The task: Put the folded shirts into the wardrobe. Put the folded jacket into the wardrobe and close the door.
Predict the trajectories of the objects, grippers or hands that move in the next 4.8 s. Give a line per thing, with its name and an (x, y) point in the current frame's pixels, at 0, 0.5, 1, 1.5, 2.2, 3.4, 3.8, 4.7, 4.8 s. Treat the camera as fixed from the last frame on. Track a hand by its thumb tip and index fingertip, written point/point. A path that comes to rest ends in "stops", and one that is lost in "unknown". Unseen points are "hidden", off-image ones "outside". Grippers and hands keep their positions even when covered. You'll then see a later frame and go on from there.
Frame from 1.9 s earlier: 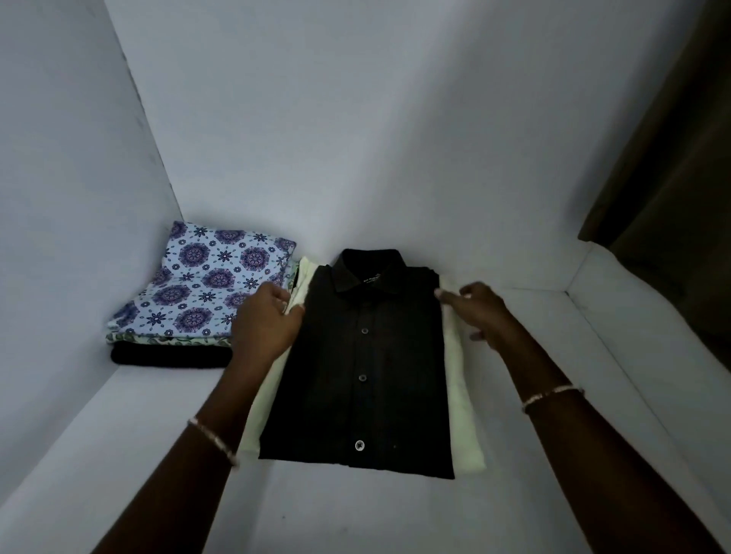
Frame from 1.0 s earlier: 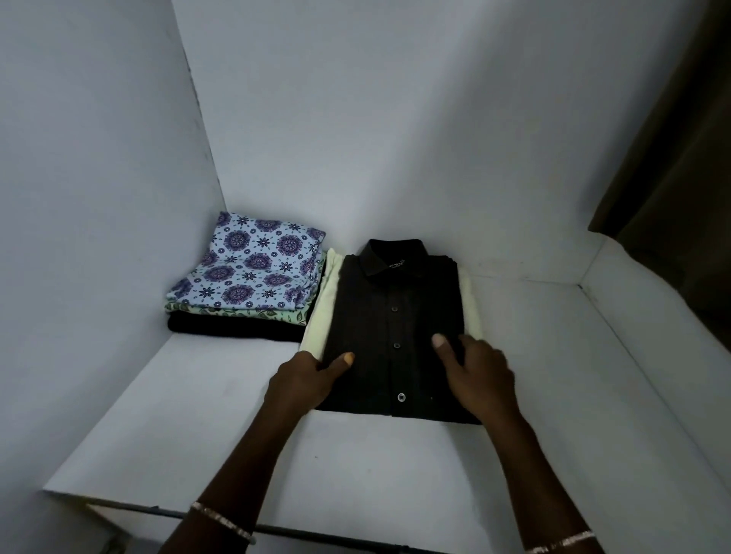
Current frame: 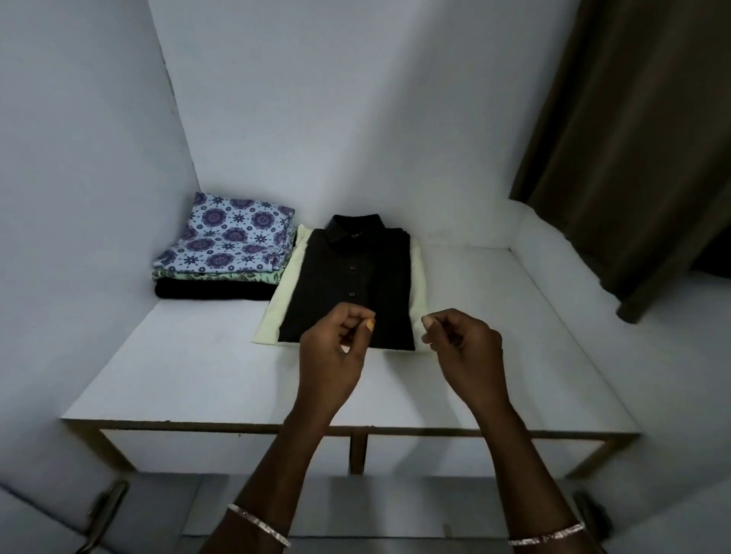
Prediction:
left hand: (367, 324)/(371, 316) (399, 452)/(407, 447) outside unknown
right hand: (429, 318)/(425, 327) (503, 483)/(488, 490) unknown

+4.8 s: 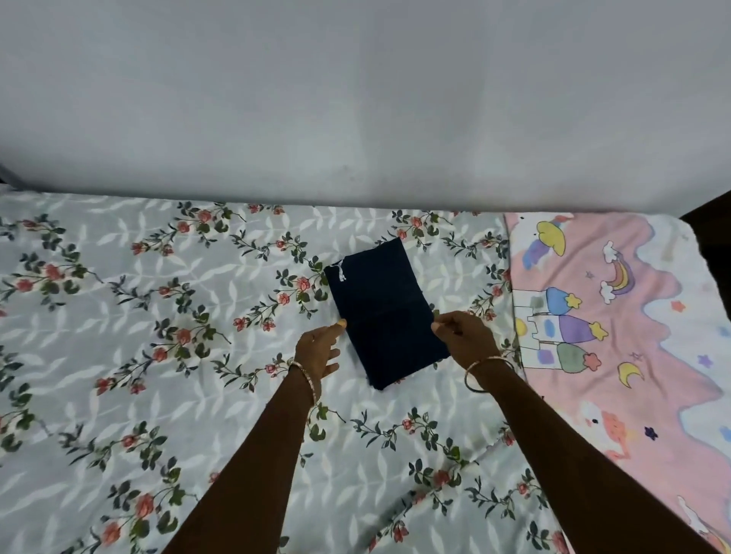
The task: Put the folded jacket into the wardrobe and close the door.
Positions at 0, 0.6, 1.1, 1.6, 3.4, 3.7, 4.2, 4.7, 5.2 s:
folded navy jacket: (386, 313) (380, 314) (368, 379) outside hidden hidden hidden hidden hidden
left hand: (344, 322)/(339, 333) (376, 313)/(357, 309) (350, 375)/(356, 371) outside unknown
right hand: (432, 329)/(434, 326) (389, 318)/(405, 309) (382, 386)/(382, 374) (378, 553)/(350, 481) unknown

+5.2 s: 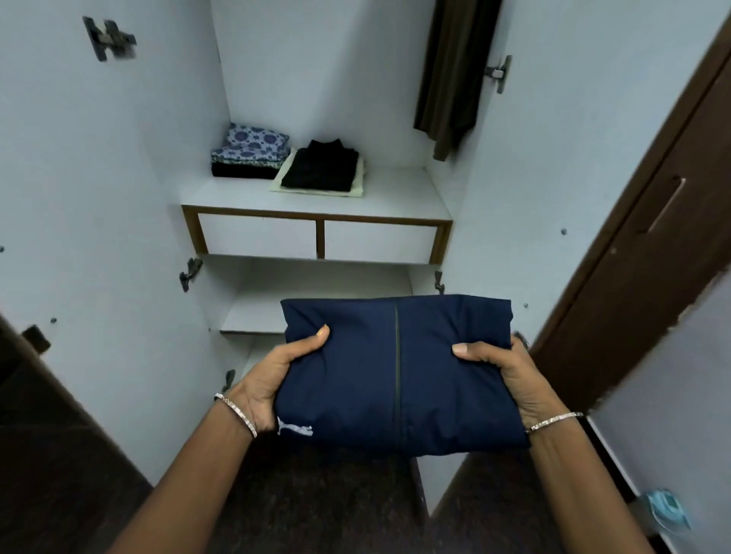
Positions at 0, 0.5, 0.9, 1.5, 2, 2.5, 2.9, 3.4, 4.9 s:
folded navy jacket: (397, 375) (365, 245) (387, 197) (407, 188) (396, 156) (387, 155) stops
left hand: (331, 333)/(346, 345) (327, 213)/(335, 223) (362, 162)/(366, 177) (398, 154)/(389, 164) (397, 162)/(396, 155) (391, 161)/(386, 153) (388, 165)/(383, 160) (352, 162)/(356, 162) (106, 206)/(100, 199)
right hand: (452, 354)/(451, 329) (407, 222)/(403, 229) (420, 179)/(413, 191) (432, 180)/(426, 194) (395, 161)/(395, 172) (393, 160)/(415, 168) (403, 173)/(402, 167) (383, 161)/(380, 161) (224, 223)/(221, 228)

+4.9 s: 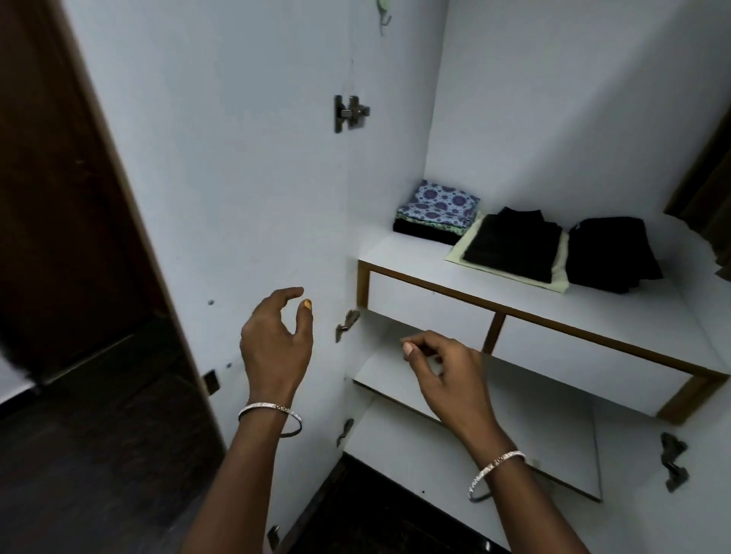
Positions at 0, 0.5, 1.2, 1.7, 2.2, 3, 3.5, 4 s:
wooden wardrobe door: (234, 228) (245, 244) (292, 267) (403, 218) (427, 184) (417, 171) (435, 162) (435, 162)
left hand: (295, 301)/(292, 290) (177, 284)/(149, 263) (249, 304)/(267, 299) (428, 307)/(432, 227) (480, 277)/(491, 210) (490, 262)/(497, 201) (673, 314)/(690, 268) outside
right hand: (406, 346)/(399, 349) (324, 360)/(315, 362) (312, 345)/(317, 322) (447, 308)/(450, 297) (511, 267)/(514, 261) (522, 268)/(526, 265) (712, 342)/(692, 340) unknown

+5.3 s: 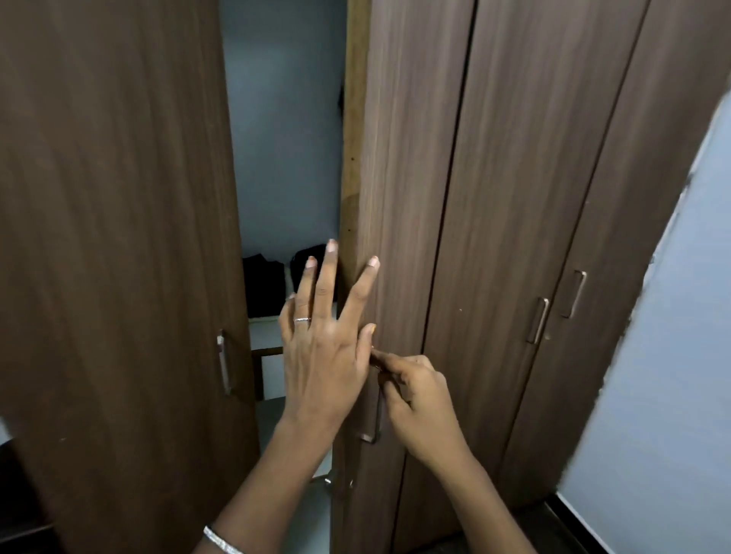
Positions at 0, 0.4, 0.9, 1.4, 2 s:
wooden wardrobe door with lock: (397, 263) (342, 243) (330, 231) (326, 227) (339, 225)
left hand: (368, 328)/(361, 261) (279, 311)/(260, 247) (261, 285)/(244, 228) (263, 279)/(244, 226) (258, 277)/(243, 223)
right hand: (388, 380)/(365, 345) (303, 353)/(288, 314) (279, 319)/(266, 293) (267, 302)/(269, 285) (273, 321)/(279, 291)

